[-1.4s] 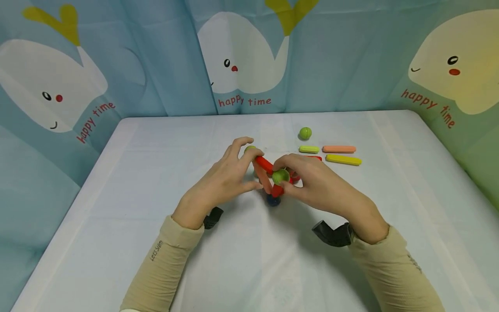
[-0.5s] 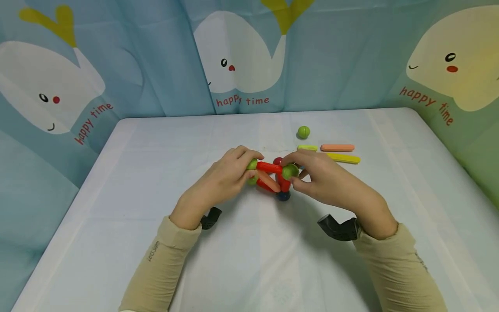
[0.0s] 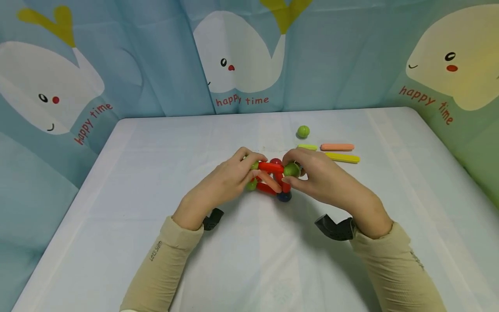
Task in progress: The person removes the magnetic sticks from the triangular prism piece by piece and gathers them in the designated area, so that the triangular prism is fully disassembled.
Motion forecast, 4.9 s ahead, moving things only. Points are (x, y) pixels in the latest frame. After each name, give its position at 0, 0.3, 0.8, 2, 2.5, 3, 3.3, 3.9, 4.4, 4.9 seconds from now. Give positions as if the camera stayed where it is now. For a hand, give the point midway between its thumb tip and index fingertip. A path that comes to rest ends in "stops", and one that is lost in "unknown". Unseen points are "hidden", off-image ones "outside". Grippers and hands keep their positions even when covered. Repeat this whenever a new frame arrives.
green magnetic ball: (292, 170) (293, 170) (293, 171) (296, 169) (296, 164) (308, 159) (326, 149) (329, 141) (327, 135) (324, 132)
right hand: (295, 176) (294, 175) (294, 177) (300, 172) (300, 166) (309, 161) (325, 151) (330, 143) (332, 136) (331, 133)

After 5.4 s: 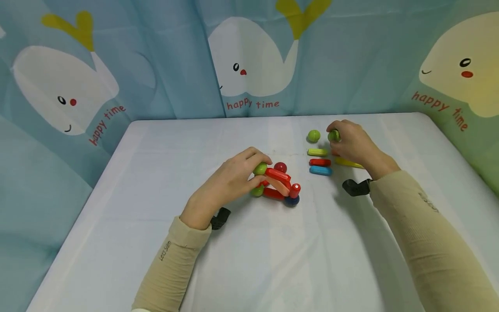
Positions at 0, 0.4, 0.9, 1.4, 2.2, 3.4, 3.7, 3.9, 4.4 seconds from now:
short red magnetic stick: (295, 191) (295, 191) (295, 191) (295, 192) (295, 193) (296, 191) (297, 186) (298, 187) (304, 186)
right hand: (339, 137) (339, 141) (337, 143) (338, 142) (329, 139) (305, 184) (302, 195) (303, 196) (307, 195)

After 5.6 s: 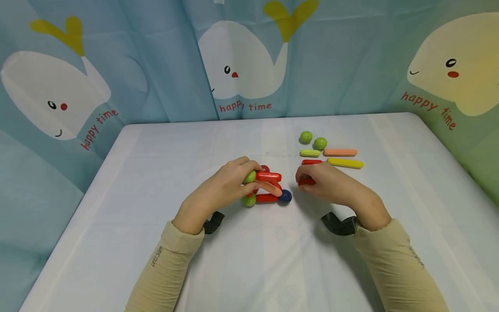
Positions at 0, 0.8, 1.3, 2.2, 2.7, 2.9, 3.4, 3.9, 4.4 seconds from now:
short red magnetic stick: (307, 182) (322, 173) (319, 174) (312, 178) (312, 177) (312, 177) (316, 179) stops
right hand: (310, 187) (325, 177) (323, 177) (319, 179) (320, 177) (320, 176) (320, 175) (307, 173) (286, 180)

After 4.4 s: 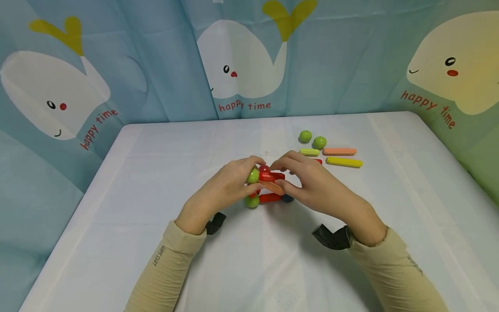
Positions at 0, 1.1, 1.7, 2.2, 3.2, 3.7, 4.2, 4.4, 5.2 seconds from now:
short red magnetic stick: (271, 176) (270, 176) (271, 177) (272, 177) (303, 160) (309, 163) (311, 173) (311, 176) (311, 179)
right hand: (285, 179) (269, 182) (271, 182) (271, 183) (304, 165) (312, 167) (314, 178) (316, 180) (318, 184)

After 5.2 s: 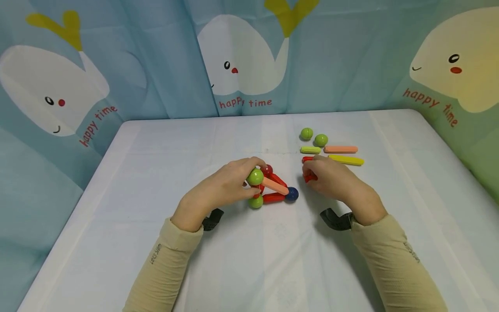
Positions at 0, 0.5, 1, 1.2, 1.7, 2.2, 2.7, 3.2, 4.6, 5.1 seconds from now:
magnetic stick-and-ball structure: (270, 186) (270, 187) (270, 187) (271, 187) (273, 187) (266, 190) (260, 193) (257, 193) (258, 189) (258, 188)
dark red magnetic ball: (267, 170) (268, 169) (268, 170) (270, 168) (283, 171) (288, 179) (288, 180) (287, 186) stops
left hand: (272, 182) (273, 186) (274, 185) (273, 187) (272, 184) (258, 181) (242, 190) (238, 184) (284, 192) (284, 196)
right hand: (320, 182) (320, 181) (321, 178) (318, 178) (294, 175) (292, 187) (294, 188) (292, 194) (297, 194) (300, 191)

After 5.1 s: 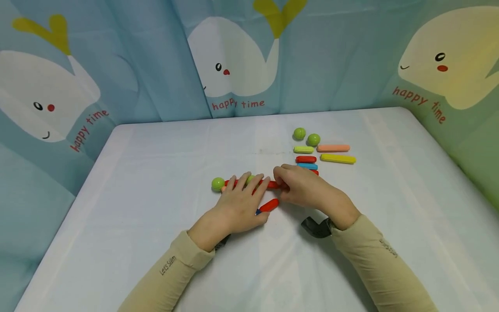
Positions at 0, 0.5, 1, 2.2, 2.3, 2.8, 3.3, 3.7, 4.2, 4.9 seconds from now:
dark red magnetic ball: (283, 185) (286, 184) (288, 177) (305, 143) (308, 137) (315, 128) (316, 126) (316, 126) (310, 130) (308, 133)
left hand: (278, 196) (275, 195) (271, 194) (272, 195) (271, 195) (265, 197) unknown
right hand: (293, 191) (295, 191) (296, 182) (310, 147) (313, 142) (322, 132) (322, 129) (322, 127) (316, 129) (323, 125)

